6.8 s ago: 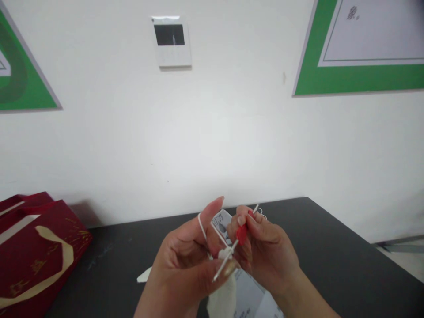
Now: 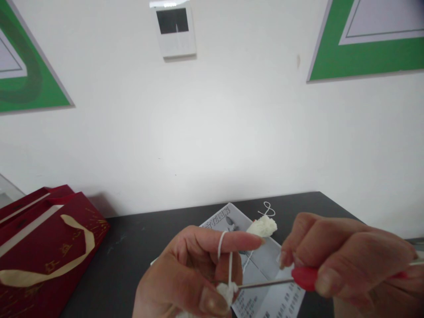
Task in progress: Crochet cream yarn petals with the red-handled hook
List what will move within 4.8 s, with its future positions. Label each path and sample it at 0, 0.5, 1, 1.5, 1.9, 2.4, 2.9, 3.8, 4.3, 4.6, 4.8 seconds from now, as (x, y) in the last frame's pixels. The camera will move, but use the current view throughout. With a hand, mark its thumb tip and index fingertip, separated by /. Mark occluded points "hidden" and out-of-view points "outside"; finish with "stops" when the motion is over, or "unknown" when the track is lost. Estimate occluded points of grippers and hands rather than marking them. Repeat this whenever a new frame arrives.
red-handled crochet hook: (344, 276) (342, 265) (312, 251) (301, 249) (306, 237) (333, 268) (346, 276) (282, 211) (280, 208) (290, 209) (296, 227)
cream crochet petal in progress: (224, 299) (229, 298) (228, 292) (232, 286) (220, 296) (210, 303) (199, 307) (237, 251) (239, 239) (243, 236) (245, 235)
left hand: (222, 312)/(247, 234) (236, 310)/(252, 233) (240, 269)/(229, 207) (231, 254)/(213, 202) (228, 274)/(224, 206) (223, 289)/(236, 217) (217, 296)/(245, 230) (239, 227)/(228, 198) (232, 220)/(211, 195) (235, 213)/(214, 193) (235, 210)/(213, 187)
right hand: (351, 283)/(327, 291) (341, 278)/(321, 276) (300, 253)/(303, 250) (281, 242)/(283, 237) (305, 236)/(297, 237) (328, 271)/(311, 275) (344, 284)/(325, 292) (277, 202)/(271, 207) (276, 199)/(268, 203) (279, 201)/(272, 203) (274, 223)/(273, 217)

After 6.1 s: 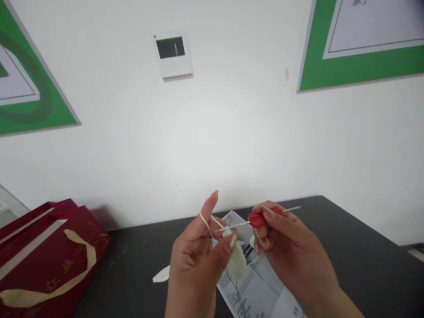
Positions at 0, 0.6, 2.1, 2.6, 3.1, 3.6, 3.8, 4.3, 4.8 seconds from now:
red-handled crochet hook: (265, 216) (266, 265) (292, 246) (290, 244) (312, 268) (319, 265) (322, 258) (266, 221) (269, 223)
cream crochet petal in progress: (235, 259) (237, 253) (189, 309) (189, 310) (185, 311) (190, 315) (191, 315) (218, 300) (233, 289)
left hand: (233, 230)/(213, 196) (228, 223)/(208, 195) (212, 282)/(227, 216) (213, 284)/(227, 220) (205, 298)/(240, 227) (209, 301)/(243, 233) (217, 292)/(242, 230) (236, 264)/(229, 224) (252, 262)/(238, 223)
right hand: (261, 210)/(258, 215) (255, 262)/(251, 248) (287, 246)/(282, 246) (289, 244)/(283, 244) (314, 272)/(300, 284) (319, 268)/(310, 283) (316, 260)/(313, 269) (261, 213)/(259, 221) (265, 213)/(260, 221)

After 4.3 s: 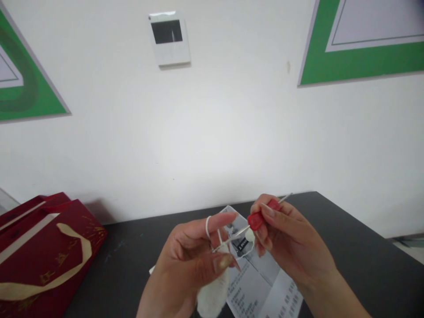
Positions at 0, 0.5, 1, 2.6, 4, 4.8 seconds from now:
red-handled crochet hook: (263, 214) (267, 216) (272, 212) (274, 214) (245, 222) (248, 220)
cream crochet petal in progress: (213, 290) (229, 279) (222, 279) (216, 287) (231, 285) (233, 250)
left hand: (232, 255)/(226, 217) (249, 253)/(235, 215) (241, 240)/(233, 226) (236, 243)/(229, 226) (249, 244)/(226, 197) (246, 234)/(224, 200)
right hand: (259, 205)/(256, 213) (263, 205)/(257, 214) (266, 202)/(262, 211) (268, 204)/(266, 214) (245, 212)/(239, 221) (246, 209)/(242, 218)

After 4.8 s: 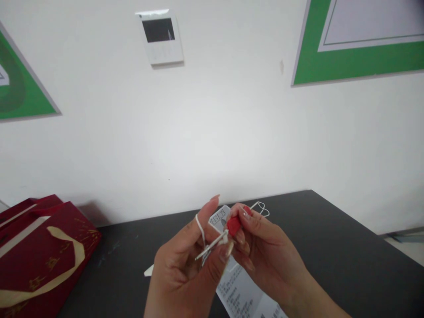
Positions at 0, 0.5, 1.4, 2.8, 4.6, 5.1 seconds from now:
red-handled crochet hook: (239, 220) (238, 216) (264, 213) (259, 272) (278, 280) (301, 274)
cream crochet petal in progress: (222, 252) (218, 245) (227, 249) hidden (220, 246) (215, 280)
left hand: (235, 234)/(215, 201) (236, 233)/(215, 199) (240, 241)/(221, 204) (218, 235)/(220, 203) (221, 232)/(220, 232) (228, 246)/(221, 250)
right hand: (238, 210)/(233, 218) (237, 205)/(231, 212) (264, 207)/(259, 217) (252, 276)/(245, 269) (249, 284)/(244, 265) unknown

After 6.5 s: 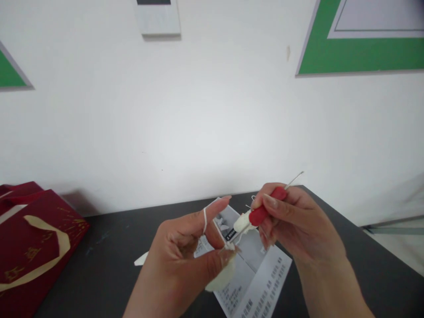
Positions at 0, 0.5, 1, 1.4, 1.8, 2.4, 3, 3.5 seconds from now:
red-handled crochet hook: (268, 205) (271, 209) (261, 264) (278, 227) (290, 227) (302, 236) (249, 204) (245, 212)
cream crochet petal in progress: (222, 274) (225, 243) (195, 272) (187, 288) (184, 306) outside (207, 284) (216, 278)
left hand: (236, 248)/(229, 226) (226, 218)/(212, 194) (212, 237)/(206, 187) (208, 257)/(206, 191) (209, 288)/(215, 207) outside/(236, 230) (227, 256)/(221, 215) (236, 247)/(225, 205)
right hand: (263, 194)/(259, 207) (263, 201)/(254, 205) (257, 273)/(244, 263) (274, 232)/(261, 229) (294, 230)/(278, 231) (310, 240)/(293, 246) (247, 195)/(242, 203) (238, 200)/(234, 215)

